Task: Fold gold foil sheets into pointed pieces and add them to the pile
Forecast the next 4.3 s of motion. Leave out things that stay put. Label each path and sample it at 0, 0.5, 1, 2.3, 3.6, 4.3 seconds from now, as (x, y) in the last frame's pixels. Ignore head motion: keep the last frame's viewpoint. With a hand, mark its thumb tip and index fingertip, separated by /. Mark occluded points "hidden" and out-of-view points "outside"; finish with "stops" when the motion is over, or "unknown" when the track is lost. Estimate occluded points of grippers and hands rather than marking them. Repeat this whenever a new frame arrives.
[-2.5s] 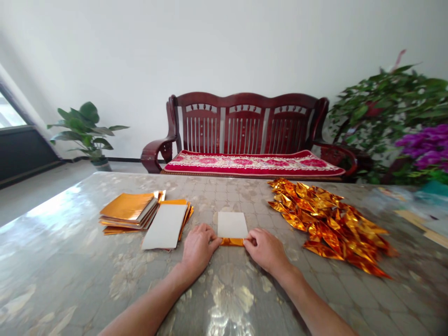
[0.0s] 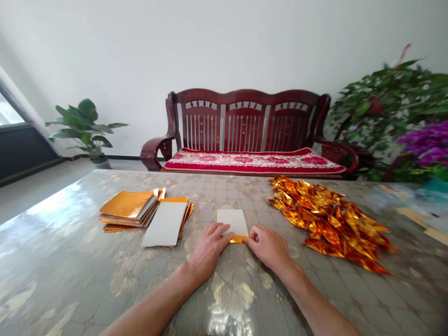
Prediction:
gold foil sheet with white back: (232, 226) (231, 226) (229, 226) (224, 222) (235, 235) (236, 225)
left hand: (222, 242)/(235, 236) (227, 253)/(235, 242) (216, 255)/(224, 242) (216, 240)/(218, 240) (229, 252)/(224, 256) (220, 240)/(229, 237)
right hand: (246, 236)/(253, 242) (250, 234)/(249, 236) (235, 272)/(231, 239) (238, 235)/(236, 238) (248, 241)/(237, 221) (240, 236)/(238, 239)

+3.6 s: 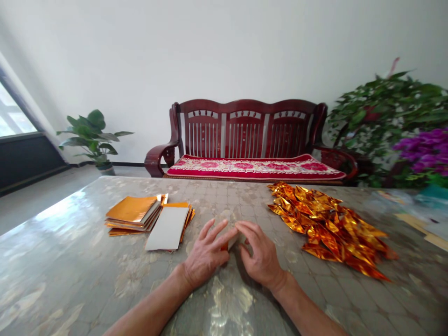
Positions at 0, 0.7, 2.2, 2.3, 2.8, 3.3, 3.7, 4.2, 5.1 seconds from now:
gold foil sheet with white back: (234, 239) (236, 229) (231, 232) stops
left hand: (229, 256)/(224, 260) (220, 243)/(228, 240) (220, 238)/(215, 245) (220, 238)/(215, 245) (220, 235)/(215, 246) (218, 237)/(215, 245) (218, 238)/(215, 245) (219, 237)/(214, 245) (221, 240)/(222, 235)
right hand: (247, 245)/(236, 225) (239, 240)/(237, 243) (238, 238)/(243, 245) (239, 238)/(243, 244) (240, 238)/(244, 244) (240, 238)/(244, 243) (240, 238)/(244, 244) (240, 238)/(244, 244) (239, 238)/(243, 240)

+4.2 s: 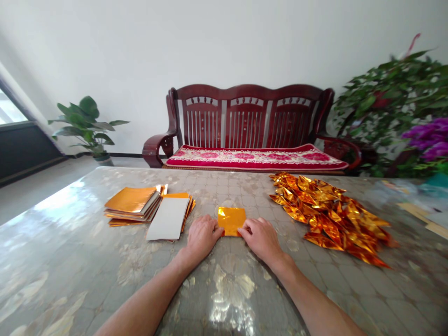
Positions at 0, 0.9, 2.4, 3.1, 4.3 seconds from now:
gold foil sheet with white back: (232, 222) (232, 222) (228, 223) (230, 224) (218, 221)
left hand: (220, 227)/(215, 234) (222, 229)/(224, 225) (221, 231)/(212, 227) (220, 236)/(219, 219) (230, 233)/(237, 218)
right hand: (242, 227)/(245, 233) (241, 228)/(244, 230) (248, 243)/(243, 245) (246, 237)/(245, 241) (239, 230)/(239, 234)

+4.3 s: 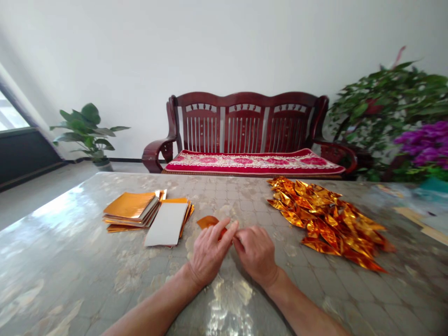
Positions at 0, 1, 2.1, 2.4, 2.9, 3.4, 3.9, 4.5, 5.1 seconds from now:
gold foil sheet with white back: (216, 226) (233, 230) (231, 230) (231, 231) (230, 230) (230, 228) (231, 230) (235, 232) (228, 244)
left hand: (228, 238)/(235, 223) (224, 239)/(227, 236) (221, 235)/(220, 240) (221, 233)/(216, 239) (222, 234)/(214, 237) (227, 243)/(232, 243) (217, 251)/(225, 239) (216, 233)/(222, 226) (221, 237)/(223, 227)
right hand: (237, 235)/(236, 239) (240, 234)/(240, 238) (242, 237)/(242, 240) (243, 236)/(242, 237) (242, 235)/(241, 237) (239, 235)/(238, 239) (247, 246)/(241, 244) (240, 257)/(236, 260) (240, 241)/(228, 242)

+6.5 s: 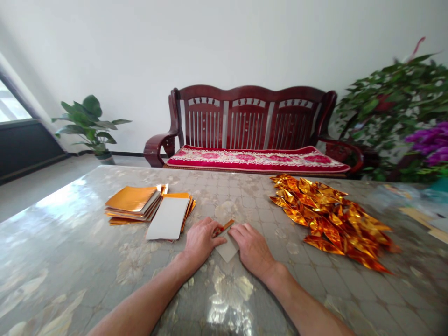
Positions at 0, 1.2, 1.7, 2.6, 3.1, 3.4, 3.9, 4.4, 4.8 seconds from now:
gold foil sheet with white back: (227, 241) (233, 235) (234, 230) stops
left hand: (223, 238)/(221, 228) (226, 245)/(226, 241) (226, 233)/(224, 239) (221, 226)/(216, 233) (219, 227)/(216, 233) stops
right hand: (236, 238)/(228, 235) (242, 241)/(239, 240) (239, 241)/(239, 231) (243, 224)/(245, 229) (245, 223)/(245, 228) (246, 224)/(246, 228) stops

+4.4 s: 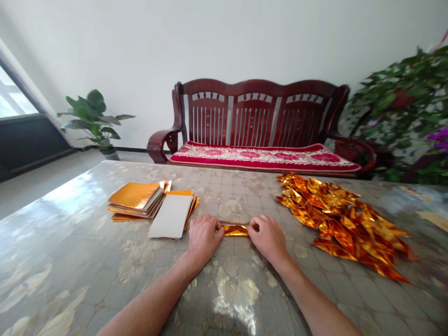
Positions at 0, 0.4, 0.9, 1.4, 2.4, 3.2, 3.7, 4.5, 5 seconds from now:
left hand: (222, 227)/(219, 231) (220, 228)/(218, 232) (219, 229)/(216, 225) (226, 231)/(226, 233) (235, 252)/(244, 234) (234, 259)/(234, 252) (224, 240)/(237, 239) (228, 235)/(234, 229) (228, 233)/(227, 235)
right hand: (252, 226)/(251, 230) (252, 227)/(252, 231) (253, 227)/(253, 234) (252, 228)/(253, 233) (235, 250)/(232, 231) (246, 240)/(247, 221) (240, 238)/(240, 245) (237, 237)/(237, 239) (237, 235)/(238, 238)

